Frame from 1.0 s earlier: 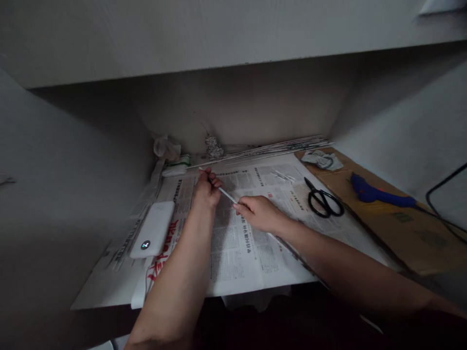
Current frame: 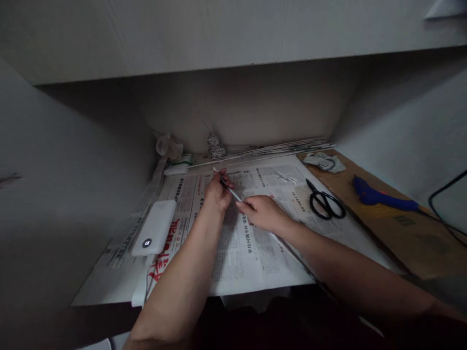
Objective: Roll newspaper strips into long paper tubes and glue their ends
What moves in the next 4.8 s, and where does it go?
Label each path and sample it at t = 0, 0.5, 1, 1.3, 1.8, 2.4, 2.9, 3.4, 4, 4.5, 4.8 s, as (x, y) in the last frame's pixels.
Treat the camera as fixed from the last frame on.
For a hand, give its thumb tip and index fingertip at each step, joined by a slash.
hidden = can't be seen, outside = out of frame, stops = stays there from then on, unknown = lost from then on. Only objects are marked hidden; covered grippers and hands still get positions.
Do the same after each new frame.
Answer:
long rolled newspaper tube: (272, 234) (275, 230) (275, 227) (274, 227) (274, 226) (278, 226) (275, 227) (276, 227) (278, 227) (275, 226) (273, 226)
left hand: (217, 171)/(225, 171) (223, 169)/(229, 170) (227, 168)/(233, 170) (230, 168)/(236, 171) (234, 167)/(240, 173) (239, 169)/(245, 174) (238, 168)/(245, 174) stops
right hand: (237, 203)/(243, 215) (239, 196)/(241, 208) (245, 186)/(242, 201) (245, 186)/(244, 199) (247, 184)/(245, 197) (249, 185)/(248, 193) (249, 181)/(245, 196) (245, 185)/(243, 197) (248, 183)/(245, 194) (248, 185)/(248, 194) (246, 184)/(243, 197)

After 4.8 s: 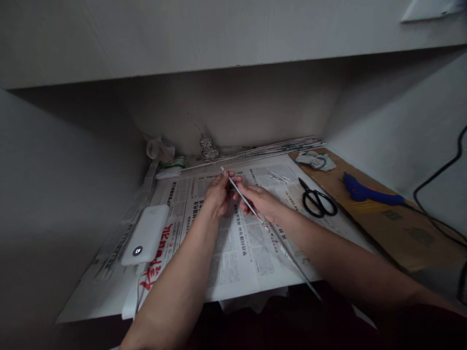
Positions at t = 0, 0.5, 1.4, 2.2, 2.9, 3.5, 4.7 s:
long rolled newspaper tube: (266, 227) (268, 227) (264, 224) (264, 231) (261, 230) (261, 233) (256, 224)
left hand: (228, 169)/(234, 174) (225, 169)/(231, 174) (213, 169)/(220, 171) (203, 170)/(210, 171) (197, 169)/(204, 171) (200, 169)/(206, 171) unknown
right hand: (238, 186)/(236, 198) (236, 189)/(237, 201) (237, 191)/(234, 206) (230, 203)/(234, 212) (230, 203)/(234, 219) (229, 204)/(231, 218) (228, 221)/(238, 223)

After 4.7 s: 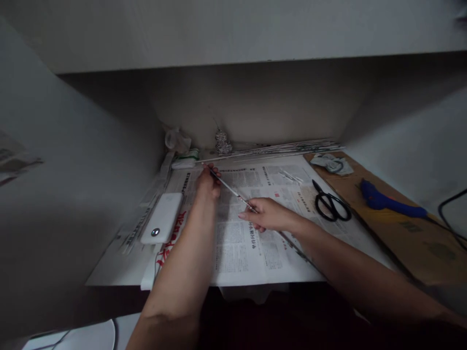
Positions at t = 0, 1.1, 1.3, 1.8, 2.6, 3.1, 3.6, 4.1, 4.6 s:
long rolled newspaper tube: (267, 220) (268, 235) (269, 236) (262, 225) (268, 233) (269, 238) (270, 227) (264, 228) (273, 227)
right hand: (240, 214)/(249, 217) (257, 216)/(253, 231) (254, 214)/(251, 228) (257, 224)/(259, 236) (265, 225)/(262, 243) (265, 228)/(260, 246) (258, 216)/(255, 230) (242, 197)/(241, 208) (246, 195)/(245, 208)

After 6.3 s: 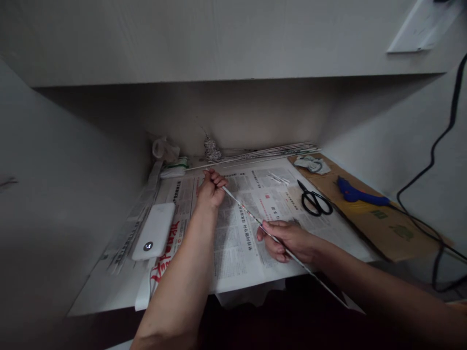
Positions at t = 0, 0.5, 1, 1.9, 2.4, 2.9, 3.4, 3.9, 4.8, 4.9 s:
long rolled newspaper tube: (267, 232) (267, 233) (263, 223) (267, 228) (268, 227) (265, 230) (267, 232) (269, 227) (282, 229) (281, 230)
left hand: (206, 168)/(211, 172) (204, 169)/(209, 172) (206, 171)/(213, 173) (208, 171)/(215, 173) (209, 171)/(216, 171) (210, 170)/(216, 171) (212, 169)/(218, 171) (214, 169)/(220, 170) (255, 186)/(253, 182) (256, 188)/(255, 183)
right hand: (264, 222)/(261, 240) (262, 228)/(258, 244) (251, 219)/(254, 223) (235, 201)/(242, 210) (238, 194)/(234, 207) (233, 195)/(236, 206) (235, 194)/(234, 204) (240, 195)/(239, 207) (245, 183)/(248, 179) (244, 186)/(247, 182)

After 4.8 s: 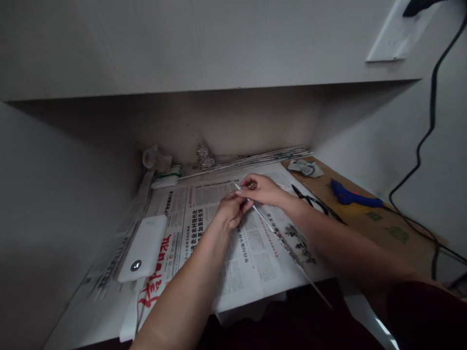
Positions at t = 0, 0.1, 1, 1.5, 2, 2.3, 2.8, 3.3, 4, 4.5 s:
long rolled newspaper tube: (278, 238) (278, 238) (283, 238) (283, 239) (283, 244) (285, 244) (287, 246) (276, 235) stops
blue hot glue gun: (350, 197) (350, 197) (350, 197) (350, 197) (350, 197) (347, 194) (316, 168) (263, 184) stops
right hand: (238, 192)/(242, 187) (238, 194)/(241, 190) (246, 187)/(250, 190) (246, 187)/(251, 191) (275, 181)/(275, 182) (357, 203)/(352, 191) (311, 176)/(313, 172) (263, 193)/(262, 192) (263, 195)/(264, 196) (264, 194)/(268, 195)

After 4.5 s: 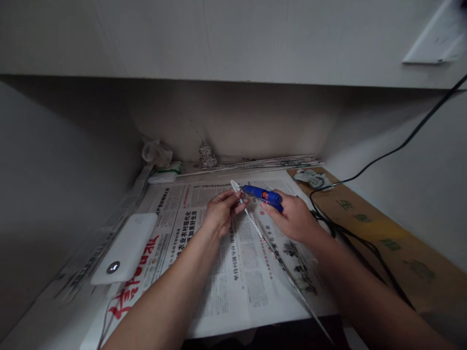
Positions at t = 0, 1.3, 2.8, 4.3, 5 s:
blue hot glue gun: (266, 196) (401, 225) stops
left hand: (241, 194)/(238, 191) (245, 196)/(243, 192) (243, 195)/(241, 193) (244, 195)/(245, 196) (250, 205)/(248, 201)

